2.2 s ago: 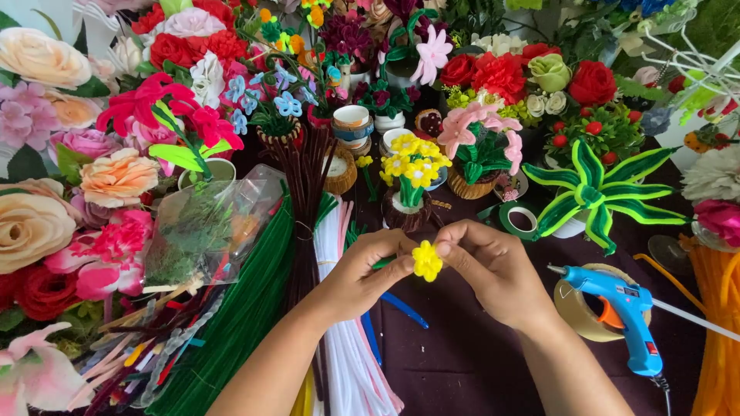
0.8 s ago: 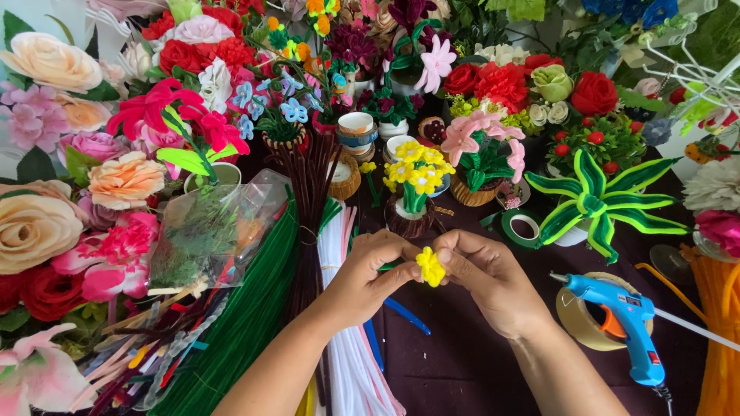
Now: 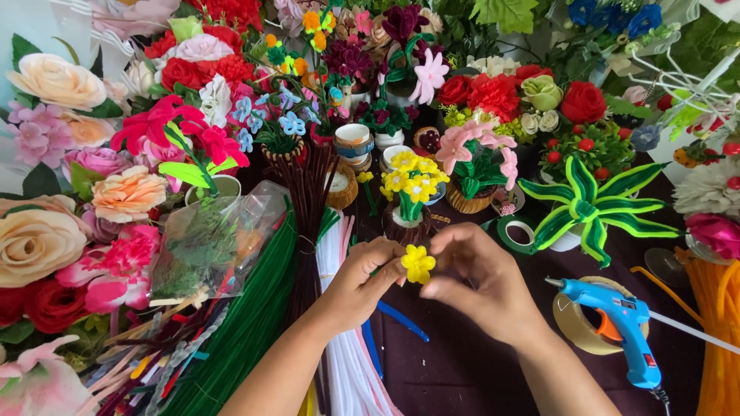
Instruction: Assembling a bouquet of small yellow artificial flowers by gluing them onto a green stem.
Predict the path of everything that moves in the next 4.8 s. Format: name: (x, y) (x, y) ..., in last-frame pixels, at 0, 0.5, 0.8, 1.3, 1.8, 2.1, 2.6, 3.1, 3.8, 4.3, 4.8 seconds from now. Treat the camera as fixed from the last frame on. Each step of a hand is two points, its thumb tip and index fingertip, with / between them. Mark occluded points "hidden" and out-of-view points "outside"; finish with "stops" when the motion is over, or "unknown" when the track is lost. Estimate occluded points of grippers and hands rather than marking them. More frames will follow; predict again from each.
small yellow flower with green stem: (417, 265) (418, 265) (420, 264) (421, 269) (400, 240) (392, 233) (377, 228) (363, 224) (360, 264) stops
left hand: (409, 262)/(404, 284) (408, 265)/(418, 266) (408, 265)/(414, 270) (412, 266)/(416, 272) (399, 250)/(418, 255) (401, 244)/(412, 237) (381, 239)/(392, 243) (376, 235)/(386, 231) (349, 278)/(351, 263) (347, 291)/(352, 284) (334, 280)/(348, 281)
right hand: (424, 291)/(433, 251) (420, 284)/(426, 270) (415, 288)/(436, 257) (441, 262)/(425, 239) (447, 233)/(426, 228) (401, 260)/(389, 263) (395, 270)/(384, 276) (396, 272)/(391, 264) (415, 283)/(418, 270) (364, 401)/(354, 399) outside

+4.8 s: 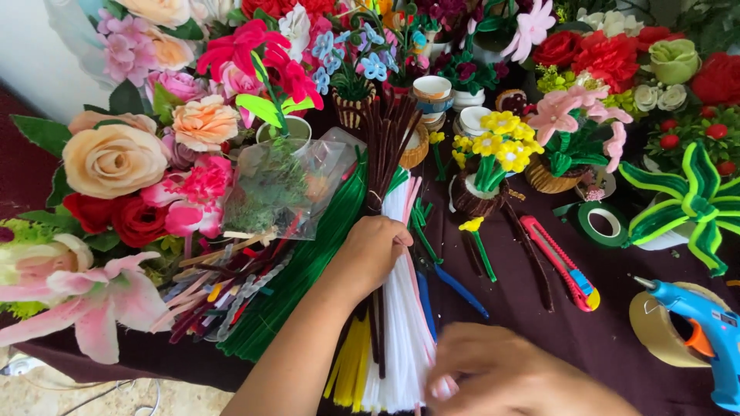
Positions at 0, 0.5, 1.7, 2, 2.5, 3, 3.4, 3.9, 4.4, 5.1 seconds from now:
long white pipe cleaner: (425, 352) (551, 319) (357, 319) (350, 333) (408, 199) (433, 195) (433, 197) (436, 197) stops
short white pipe cleaner piece: hidden hidden hidden (438, 223) (502, 219) (495, 212) (506, 223) (508, 218) (515, 222) (509, 227)
left hand: (397, 242)/(411, 245) (442, 237)/(446, 240) (399, 211)/(385, 182) (413, 210)/(423, 181) (501, 221)/(501, 215) (485, 219)/(485, 222) (499, 232)/(491, 230) (497, 224)/(493, 225) (510, 231)/(506, 234) (504, 232)/(500, 233)
right hand: (448, 406)/(453, 415) (535, 276)/(530, 256) (442, 211)/(438, 220) (459, 220)/(458, 214) (504, 222)/(504, 215) (524, 220)/(522, 210) (527, 223)/(521, 220) (525, 218)/(529, 220) (520, 220)/(511, 226) (518, 226)/(514, 228)

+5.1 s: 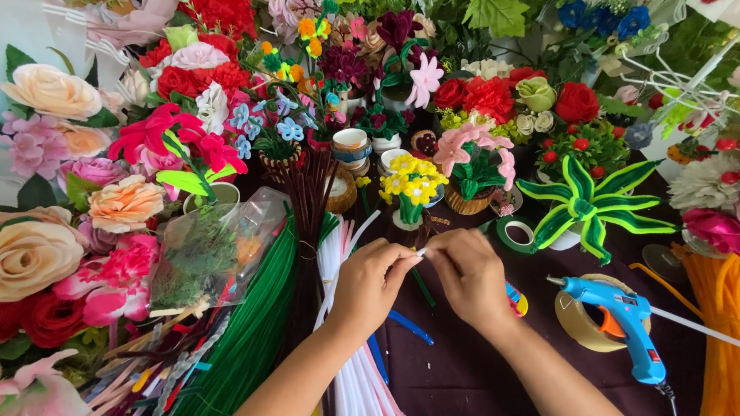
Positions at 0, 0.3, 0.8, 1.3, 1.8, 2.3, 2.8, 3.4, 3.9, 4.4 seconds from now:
right hand: (428, 249)/(425, 252) (435, 240)/(432, 236) (431, 248)/(429, 252) (428, 245)/(426, 241) (429, 245)/(422, 249) (427, 246)/(426, 248) (424, 245)/(424, 246) (426, 242)/(433, 252) (424, 248)/(419, 247) (425, 248)/(426, 254)

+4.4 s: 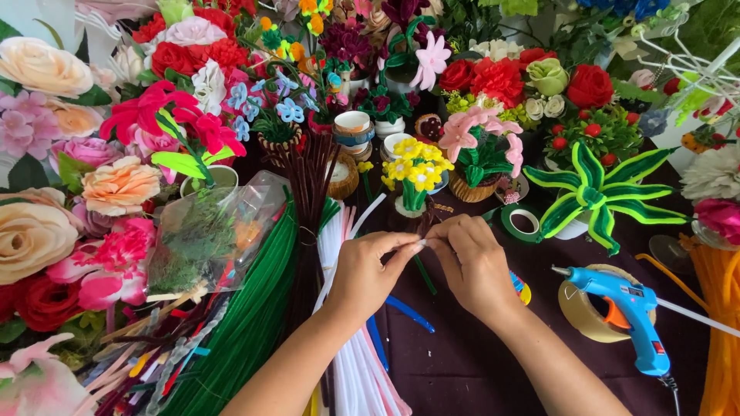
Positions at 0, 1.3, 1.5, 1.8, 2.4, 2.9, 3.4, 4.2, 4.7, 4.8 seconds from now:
long white pipe cleaner: (355, 228) hidden hidden hidden (365, 210) (362, 218) (361, 217) (361, 219) (305, 344) (303, 344)
short white pipe cleaner piece: (422, 243) (385, 205) (382, 201) (377, 198) (394, 207) (412, 221) (410, 223) (415, 221) (404, 220) (402, 220)
blue-handled wire cutters: (387, 312) (387, 312) (387, 312) (376, 323) (422, 261) (425, 255) (428, 254) (428, 250) (417, 274) (416, 276)
left hand: (414, 242)/(420, 238) (382, 219)/(385, 213) (381, 216)/(382, 209) (376, 213)/(376, 205) (388, 222)/(390, 209) (401, 233)/(405, 220) (398, 232)/(403, 220) (394, 238)/(400, 227) (399, 256)/(399, 255) (399, 248)/(396, 246)
right hand: (429, 237)/(430, 244) (373, 356)/(389, 292) (373, 365)/(387, 290) (390, 344)/(393, 293) (411, 267)/(417, 237) (412, 265)/(417, 230) (412, 262)/(418, 235) (419, 255)/(426, 237) (408, 283)/(414, 264) (405, 285)/(414, 263)

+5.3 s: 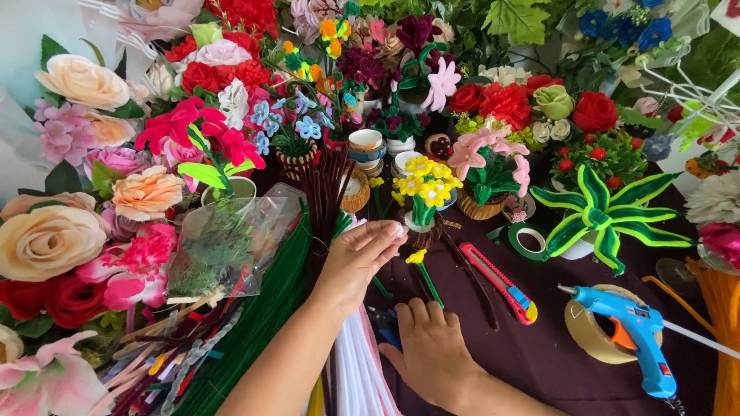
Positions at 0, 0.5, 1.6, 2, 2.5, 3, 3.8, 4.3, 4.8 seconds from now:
small yellow flower with green stem: (417, 259) (417, 259) (417, 259) (417, 259) (417, 259) (417, 259) (417, 259) (430, 233) (436, 254)
short white pipe cleaner piece: (401, 231) (425, 250) (430, 271) (424, 244) (430, 250) (427, 250) (444, 291) stops
blue-handled wire cutters: (387, 327) (402, 331) stops
left hand: (394, 232)/(401, 226) (417, 251)/(423, 247) (433, 273)/(432, 278) (422, 244)/(426, 244) (431, 252)/(433, 249) (427, 252)/(429, 249) (412, 240)/(409, 229) (394, 239)/(399, 227) (435, 263)/(432, 251)
right hand: (381, 344)/(402, 315) (434, 263)/(431, 250) (431, 275)/(427, 270) (449, 247)/(439, 239) (445, 247)/(440, 240) (451, 257)/(456, 260) (438, 269)/(439, 265) (439, 252)/(437, 252) (438, 263)/(433, 264)

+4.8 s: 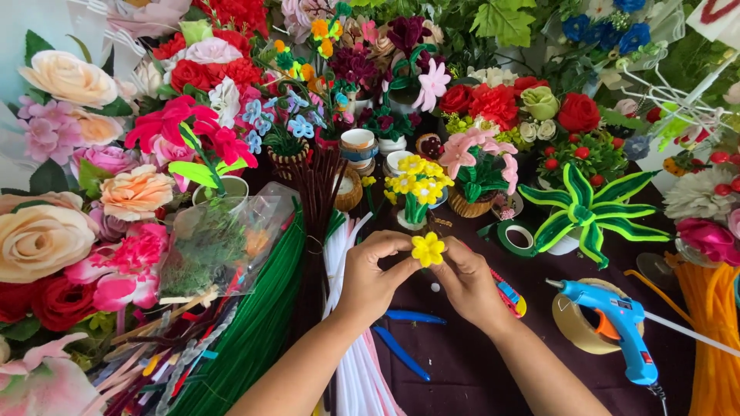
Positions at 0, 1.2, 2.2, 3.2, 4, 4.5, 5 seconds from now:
small yellow flower with green stem: (428, 250) (371, 218) (464, 246) (462, 235) stops
blue hot glue gun: (619, 311) (619, 311) (619, 309) (520, 268) (490, 286) stops
left hand: (426, 259)/(424, 248) (393, 229)/(393, 220) (423, 255)/(423, 244) (414, 258)/(413, 249) (406, 254)/(412, 239) stops
right hand: (429, 259)/(425, 261) (410, 294)/(414, 264) (621, 329)/(621, 360) (514, 288)/(491, 282) (487, 312)/(479, 293) (481, 310)/(483, 301) (482, 311)/(481, 289)

